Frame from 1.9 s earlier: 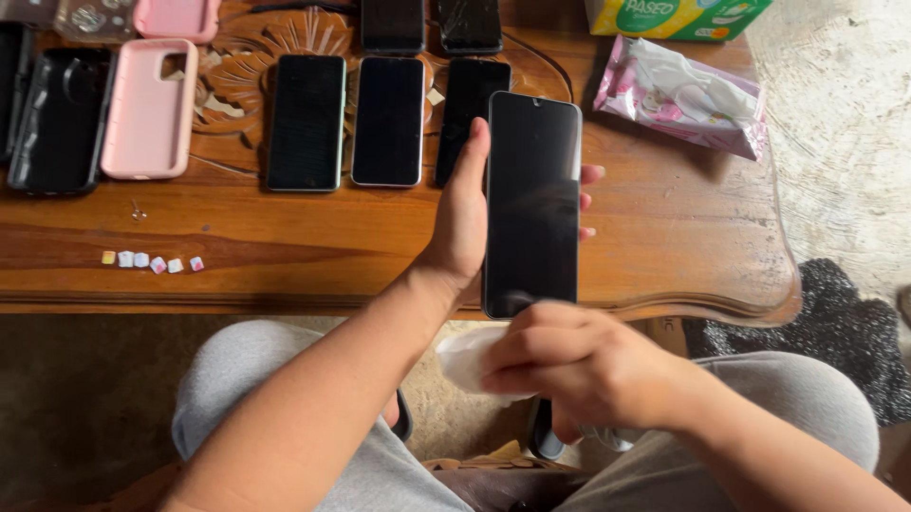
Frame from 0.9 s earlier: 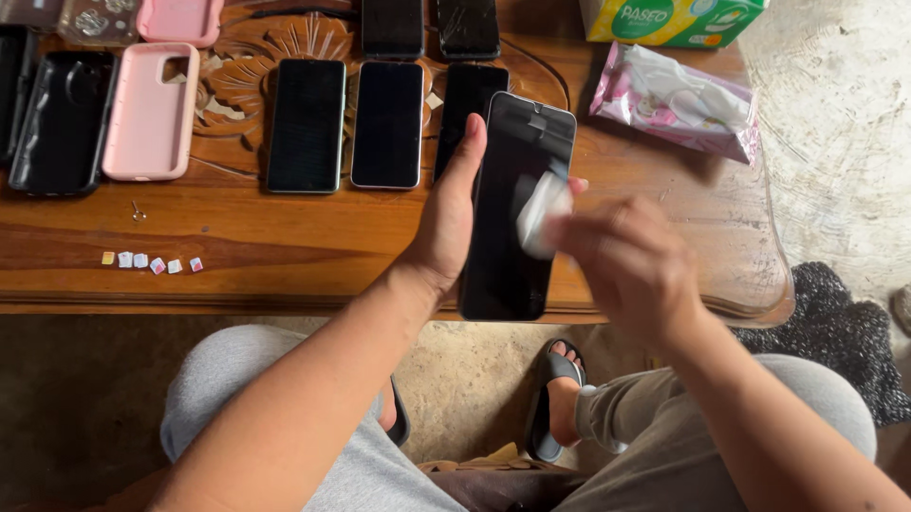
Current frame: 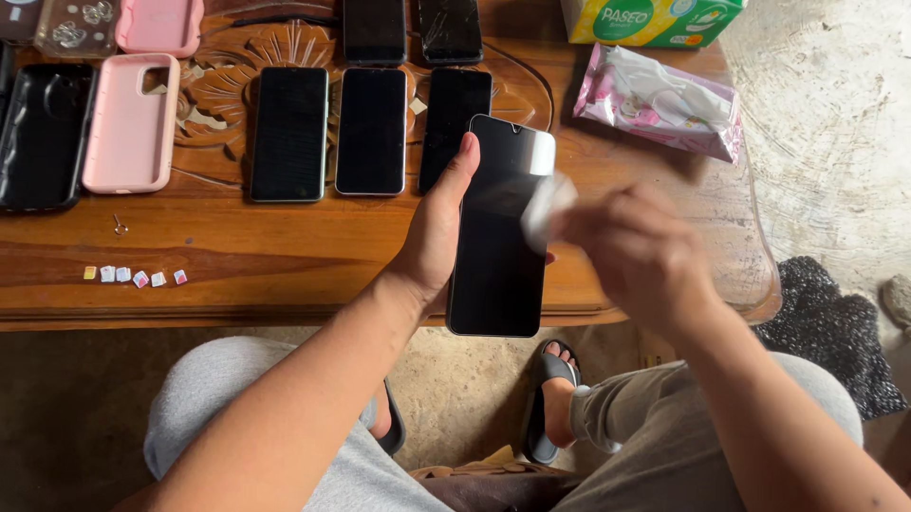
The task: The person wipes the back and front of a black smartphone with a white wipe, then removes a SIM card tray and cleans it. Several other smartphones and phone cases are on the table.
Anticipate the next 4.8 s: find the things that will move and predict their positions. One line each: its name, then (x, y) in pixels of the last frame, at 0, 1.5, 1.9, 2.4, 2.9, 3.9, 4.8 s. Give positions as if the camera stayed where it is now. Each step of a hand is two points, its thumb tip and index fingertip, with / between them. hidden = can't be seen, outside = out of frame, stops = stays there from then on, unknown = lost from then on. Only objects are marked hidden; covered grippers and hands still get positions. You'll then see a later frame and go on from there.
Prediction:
black smartphone: (501, 226) (487, 192) (505, 212) (518, 283) (516, 307) (520, 287) (510, 293)
white wipe: (547, 209) (487, 287) (487, 285) (569, 178) (532, 192) (502, 277) (585, 184)
left hand: (466, 134)/(552, 167) (427, 109)/(520, 128) (444, 121)/(543, 143) (504, 193)/(575, 241) (511, 208)/(573, 249) (516, 202)/(577, 253) (493, 192)/(572, 241)
right hand: (585, 241)/(553, 237) (513, 326)/(499, 322) (523, 311)/(504, 309) (572, 227)/(559, 214) (558, 240)/(524, 224) (540, 321)/(501, 304) (592, 218)/(578, 202)

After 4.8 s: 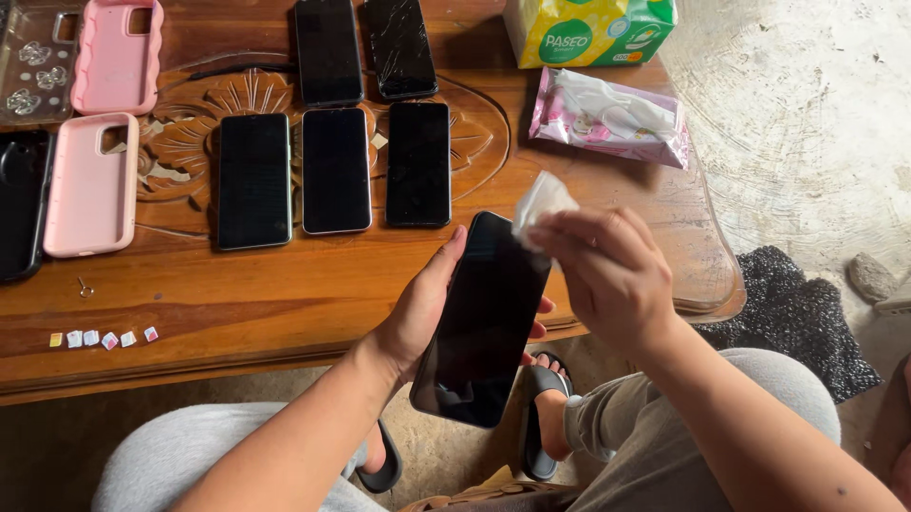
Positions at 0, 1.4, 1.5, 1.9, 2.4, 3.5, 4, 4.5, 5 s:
black smartphone: (481, 320) (485, 321) (480, 312) (477, 300) (471, 302) (481, 296) stops
white wipe: (541, 209) (534, 205) (520, 222) (508, 242) (580, 161) (504, 203) (510, 210) (543, 198) (515, 204)
left hand: (455, 223)/(537, 263) (462, 230)/(537, 264) (449, 222)/(534, 260) (443, 215)/(521, 251) (434, 210)/(518, 241) (446, 205)/(530, 244) (441, 207)/(522, 243) (437, 203)/(525, 238) (436, 207)/(519, 243)
right hand: (552, 240)/(535, 227) (555, 254)/(524, 237) (543, 260)/(517, 244) (518, 263)/(498, 254) (576, 198)/(561, 186) (523, 250)/(499, 231) (534, 263)/(505, 250) (566, 247)/(533, 225) (537, 255)/(501, 230)

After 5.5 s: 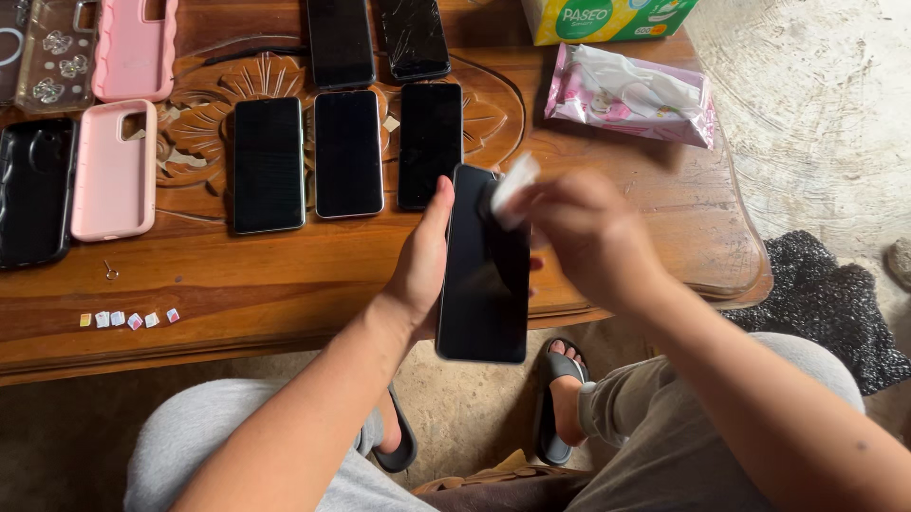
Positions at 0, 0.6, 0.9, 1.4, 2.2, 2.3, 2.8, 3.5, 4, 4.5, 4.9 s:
black smartphone: (485, 265) (471, 242) (499, 288) (486, 279) (474, 247) (467, 244) (494, 258) (524, 208) (532, 214) (527, 208) (564, 184)
white wipe: (512, 189) (461, 319) (510, 161) (520, 178) (487, 273) (455, 349) (530, 195) (558, 222) (607, 221) (599, 227) (592, 231)
left hand: (440, 177)/(525, 200) (413, 168)/(493, 178) (461, 210)/(525, 237) (450, 197)/(530, 229) (413, 164)/(500, 187) (400, 160)/(489, 177) (452, 171)/(540, 210) (457, 121)/(564, 122) (453, 130)/(553, 107) (431, 134)/(546, 129) (509, 154)/(522, 156)
right hand: (536, 235)/(511, 220) (502, 329)/(456, 318) (531, 213)/(504, 203) (535, 227)/(515, 213) (523, 329)/(483, 311) (504, 357)/(465, 346) (551, 228)/(531, 211) (568, 265)/(549, 247) (636, 216)/(616, 201) (626, 223)/(541, 215) (621, 237)/(572, 194)

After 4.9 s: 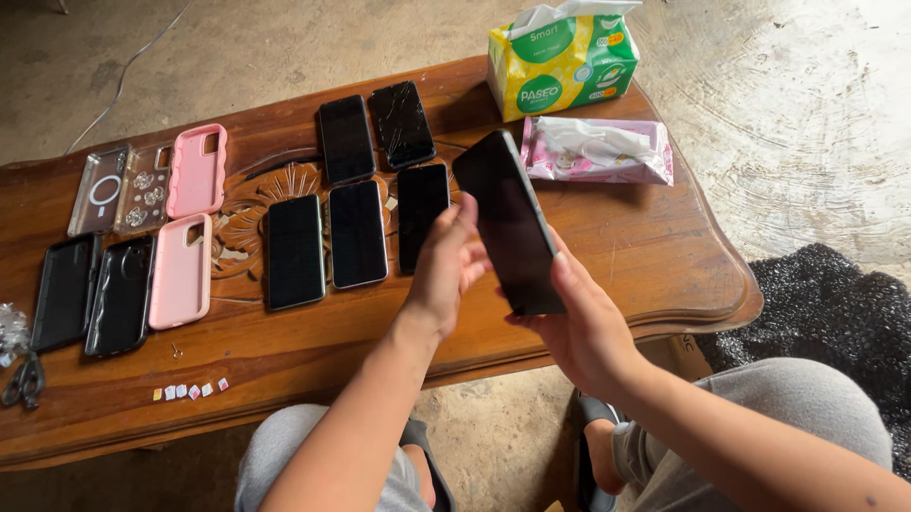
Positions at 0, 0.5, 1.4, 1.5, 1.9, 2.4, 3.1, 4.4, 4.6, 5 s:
black smartphone: (512, 223) (509, 246) (531, 293) (531, 295) (527, 296) (490, 259) (486, 263) (485, 284) (489, 289) (491, 293)
white wipe: (547, 259) (536, 265) (524, 241) (531, 219) (546, 204) (509, 288) (558, 243) (564, 231) (589, 220) (590, 253)
small white printed sticker: hidden hidden hidden hidden (533, 335) hidden hidden (534, 246) (536, 249) (540, 250)
left hand: (461, 207)/(487, 204) (523, 255)/(517, 228) (539, 301)/(536, 279) (538, 300)/(535, 278) (521, 309)/(547, 277) (472, 255)/(516, 243) (448, 254)/(521, 245) (446, 284)/(520, 256) (450, 290)/(525, 260) (448, 293)/(526, 261)
right hand: (564, 261)/(527, 231) (561, 289)/(538, 239) (556, 261)/(526, 243) (557, 262)/(533, 251) (557, 241)/(533, 222) (531, 317)/(508, 311) (574, 277)/(553, 264) (590, 226)/(583, 201) (625, 209)/(628, 192) (616, 224)/(595, 200)

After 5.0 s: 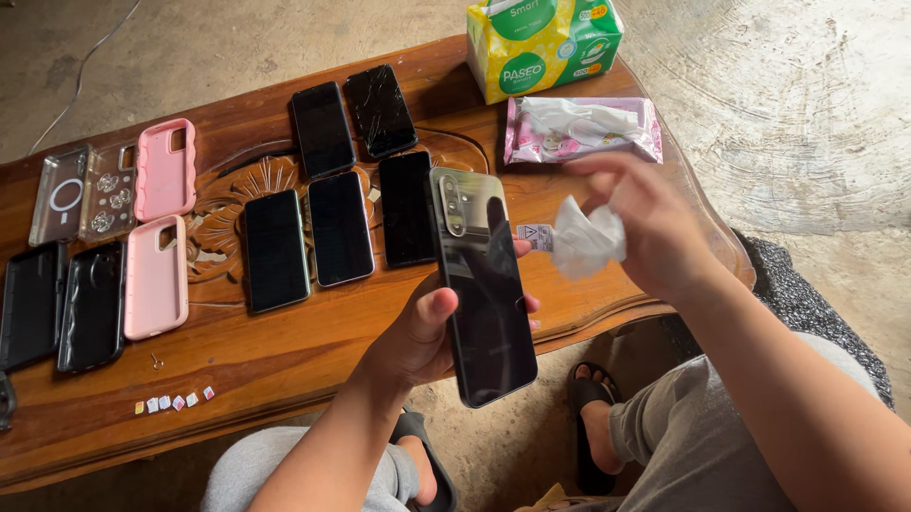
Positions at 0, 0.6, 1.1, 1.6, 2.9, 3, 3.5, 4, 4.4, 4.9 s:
black smartphone: (484, 286) (488, 302) (539, 385) (547, 384) (540, 321) (536, 323) (534, 344) (520, 330) (526, 343) (524, 342)
white wipe: (587, 238) (606, 256) (636, 308) (620, 323) (592, 307) (598, 296) (615, 301) (605, 290) (617, 306) (597, 295)
small white printed sticker: (535, 238) (547, 258) (556, 292) (557, 294) (552, 253) (558, 262) stops
left hand: (438, 290)/(520, 249) (449, 308)/(525, 268) (522, 435)/(533, 301) (519, 383)/(544, 295) (526, 369)/(540, 260) (546, 390)/(548, 262) (532, 405)/(546, 278) (543, 397)/(541, 276) (543, 409)/(548, 279) (535, 403)/(542, 280)
right hand: (614, 207)/(591, 181) (588, 250)/(589, 239) (630, 255)/(602, 265) (586, 293)/(576, 281) (578, 283)/(580, 261) (586, 282)/(591, 268) (588, 282)/(585, 257) (580, 291)/(590, 270) (592, 278)/(583, 254) (592, 275)/(600, 263)

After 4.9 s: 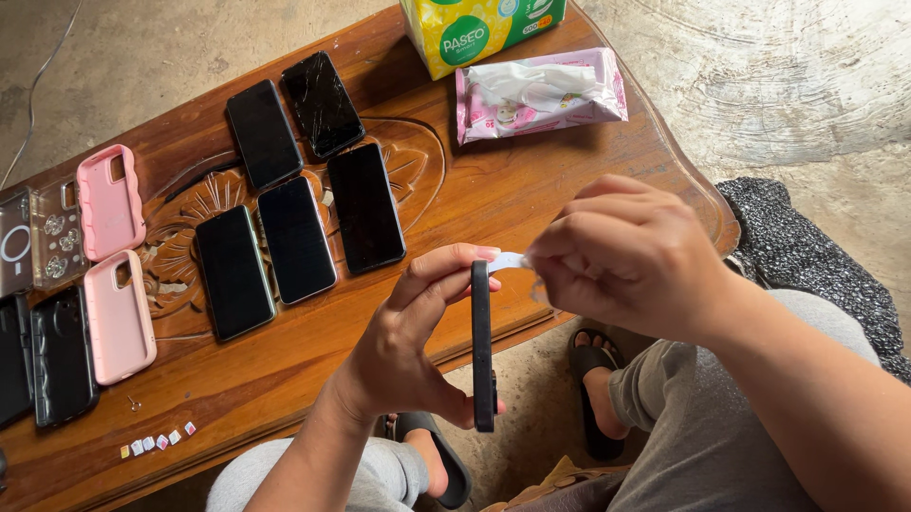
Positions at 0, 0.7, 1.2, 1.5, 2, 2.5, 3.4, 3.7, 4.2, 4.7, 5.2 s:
black smartphone: (483, 346) (489, 337) (476, 315) (474, 341) (466, 328) (452, 291) (479, 299) (470, 293) (479, 293) stops
white wipe: (547, 289) (557, 280) (534, 279) (597, 257) (570, 298) (566, 361) (549, 357) (560, 355) (547, 368) (540, 372) (536, 372)
small white printed sticker: (507, 262) (503, 262) (501, 249) (508, 258) (515, 252) (494, 332) (482, 334) (493, 332) (483, 351) stops
left hand: (505, 405)/(489, 280) (512, 403)/(499, 282) (519, 400)/(497, 262) (514, 416)/(496, 293) (494, 429)/(498, 257) (392, 307)/(502, 242) (430, 302)/(527, 290) (414, 288)/(519, 288) (426, 290)/(513, 301) stops
right hand: (540, 267)/(545, 255) (526, 278)/(522, 262) (526, 251)/(534, 244) (547, 248)/(566, 248) (539, 261)/(540, 243) (516, 332)/(504, 317) (502, 333)/(486, 318) (513, 337)/(507, 311) (494, 358)/(492, 333) (492, 359)/(485, 334) (488, 366)/(487, 331)

